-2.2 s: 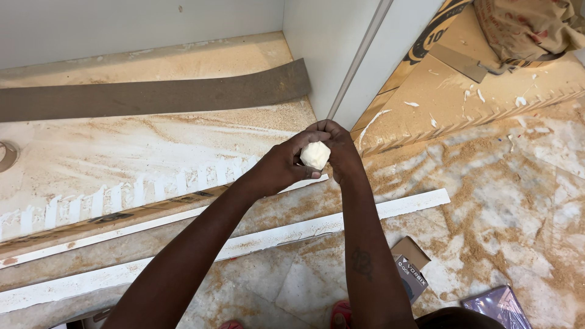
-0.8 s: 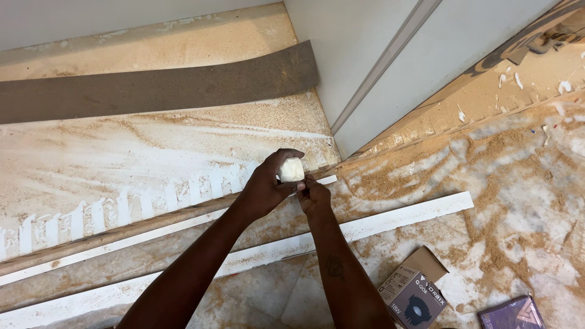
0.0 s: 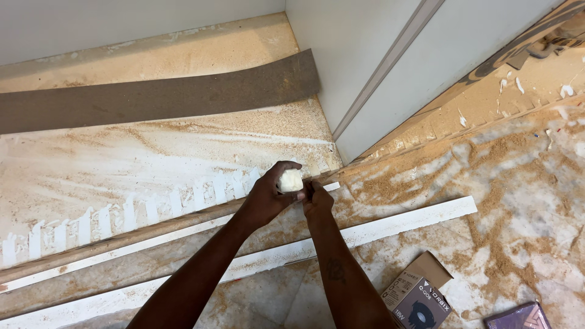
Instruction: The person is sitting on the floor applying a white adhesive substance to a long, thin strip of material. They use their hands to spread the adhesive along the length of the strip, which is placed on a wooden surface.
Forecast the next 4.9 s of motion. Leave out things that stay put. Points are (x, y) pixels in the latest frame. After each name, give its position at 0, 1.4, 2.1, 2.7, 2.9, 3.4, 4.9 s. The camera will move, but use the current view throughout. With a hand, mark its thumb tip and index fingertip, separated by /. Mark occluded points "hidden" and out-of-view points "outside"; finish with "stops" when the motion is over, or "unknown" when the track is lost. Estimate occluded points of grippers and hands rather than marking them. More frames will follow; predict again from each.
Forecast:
white masking tape roll: (291, 181) (277, 184) (291, 168) (304, 174) (305, 177) (315, 181) (310, 176)
left hand: (306, 195)/(299, 169) (273, 173)/(283, 170) (294, 159)/(293, 140) (308, 187)/(308, 150) (308, 185)/(313, 159) (314, 195)/(321, 167) (320, 188)/(318, 164)
right hand: (315, 181)/(311, 180) (324, 157)/(324, 162) (321, 180)/(335, 181) (326, 168)/(336, 169) (329, 166)/(336, 167) (333, 162)/(333, 172) (340, 182)/(338, 172)

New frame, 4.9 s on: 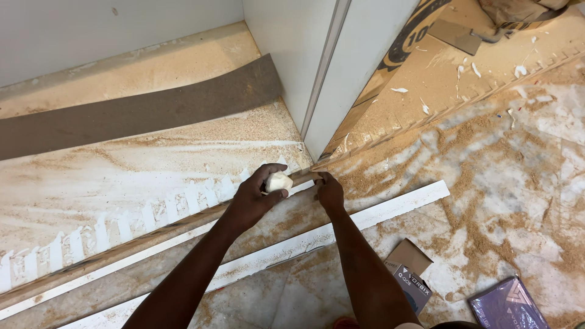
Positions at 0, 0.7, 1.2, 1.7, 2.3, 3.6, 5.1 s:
white masking tape roll: (278, 183) (278, 184) (278, 182) (281, 182) (282, 186) (261, 188) (252, 180)
narrow white edging strip: (160, 249) (160, 255) (219, 265) stops
left hand: (287, 193)/(285, 170) (286, 194)/(284, 172) (287, 194)/(285, 170) (289, 193)/(288, 170) (289, 197)/(288, 176) (263, 181)/(268, 174) (259, 183)/(262, 160)
right hand: (319, 184)/(316, 175) (301, 191)/(301, 188) (310, 184)/(307, 180) (309, 182)/(305, 179) (309, 184)/(306, 179) (310, 166)/(310, 169) (309, 164)/(311, 170)

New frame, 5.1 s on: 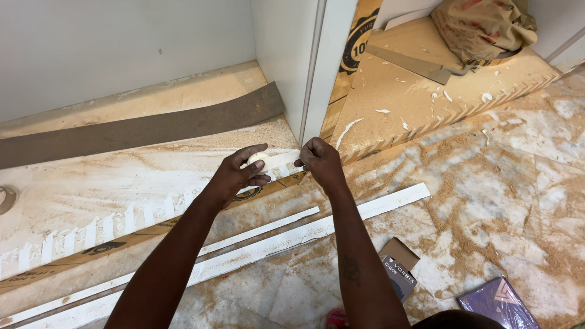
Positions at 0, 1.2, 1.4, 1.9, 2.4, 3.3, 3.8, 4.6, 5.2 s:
white masking tape roll: (257, 162) (291, 179) (291, 178) (286, 190) (283, 188) (282, 190) (282, 191) (289, 189) (291, 187)
left hand: (262, 162)/(266, 149) (296, 193)/(289, 178) (301, 186)/(290, 176) (292, 195)/(295, 188) (290, 192)/(292, 184) (289, 195)/(291, 186) (290, 195)/(291, 187) (297, 194)/(299, 183) (297, 195)/(299, 179)
right hand: (302, 151)/(304, 156) (300, 187)/(298, 184) (318, 195)/(316, 192) (308, 190)/(308, 182) (314, 187)/(314, 185) (321, 191)/(321, 192) (315, 183)/(314, 184) (329, 187)/(329, 193) (321, 210)/(321, 215)

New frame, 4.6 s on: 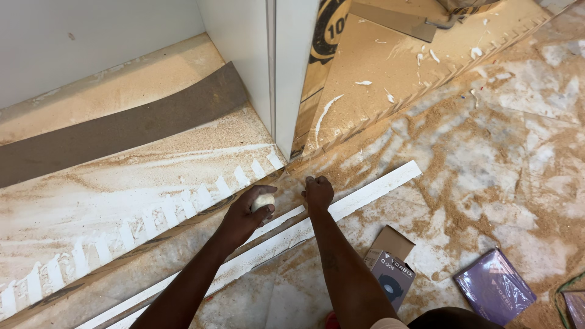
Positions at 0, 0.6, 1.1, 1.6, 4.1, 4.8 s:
white masking tape roll: (263, 202) (265, 201) (230, 192) (230, 213) hidden (241, 201)
left hand: (273, 208)/(275, 192) (274, 210)/(273, 188) (245, 200)/(226, 166) (241, 228)/(233, 178) (251, 189)/(257, 191) (246, 205)/(247, 197)
right hand: (309, 178)/(309, 185) (303, 201)/(305, 207) (274, 185)/(277, 180) (256, 205)/(243, 195) (218, 225)/(227, 203) (266, 216)/(257, 195)

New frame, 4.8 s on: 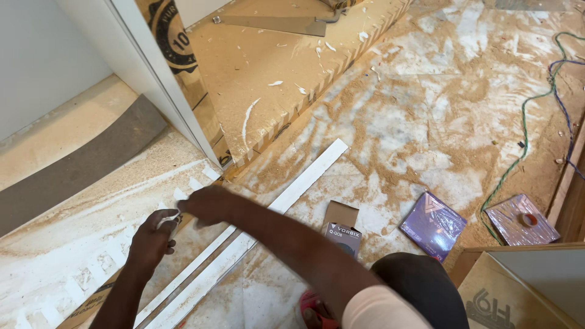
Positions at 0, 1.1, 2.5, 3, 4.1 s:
white masking tape roll: (168, 220) (237, 95) (216, 48) hidden hidden
left hand: (173, 222)/(175, 215) (241, 111)/(255, 83) (207, 65)/(216, 45) (216, 78)/(225, 48) (196, 25)/(192, 0)
right hand: (198, 227)/(184, 210) (330, 226)/(329, 223) (381, 220)/(382, 213) (209, 118)/(212, 83) (213, 95)/(212, 93)

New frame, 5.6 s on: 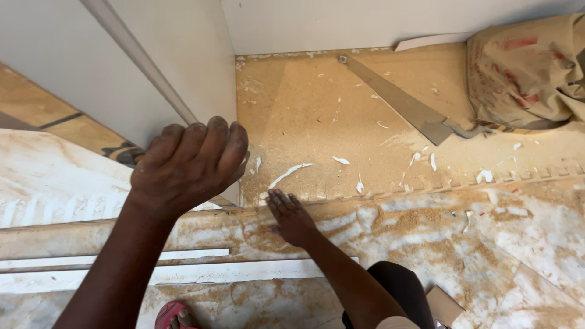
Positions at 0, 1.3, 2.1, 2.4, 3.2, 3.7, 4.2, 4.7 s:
white masking tape roll: hidden (214, 146) (264, 170) (284, 179) hidden hidden hidden hidden
left hand: (233, 138)/(226, 131) (243, 187)/(228, 170) (257, 190)/(247, 171) (287, 187)/(284, 165) (215, 247)/(219, 232) (228, 262)/(230, 260) (241, 269)/(247, 263) (301, 327)/(298, 309)
right hand: (268, 231)/(269, 199) (288, 171)/(292, 172) (255, 194)/(255, 194) (334, 193)/(332, 187) (275, 232)/(272, 227) (238, 281)/(247, 277) (230, 313)/(237, 306) outside/(197, 313)

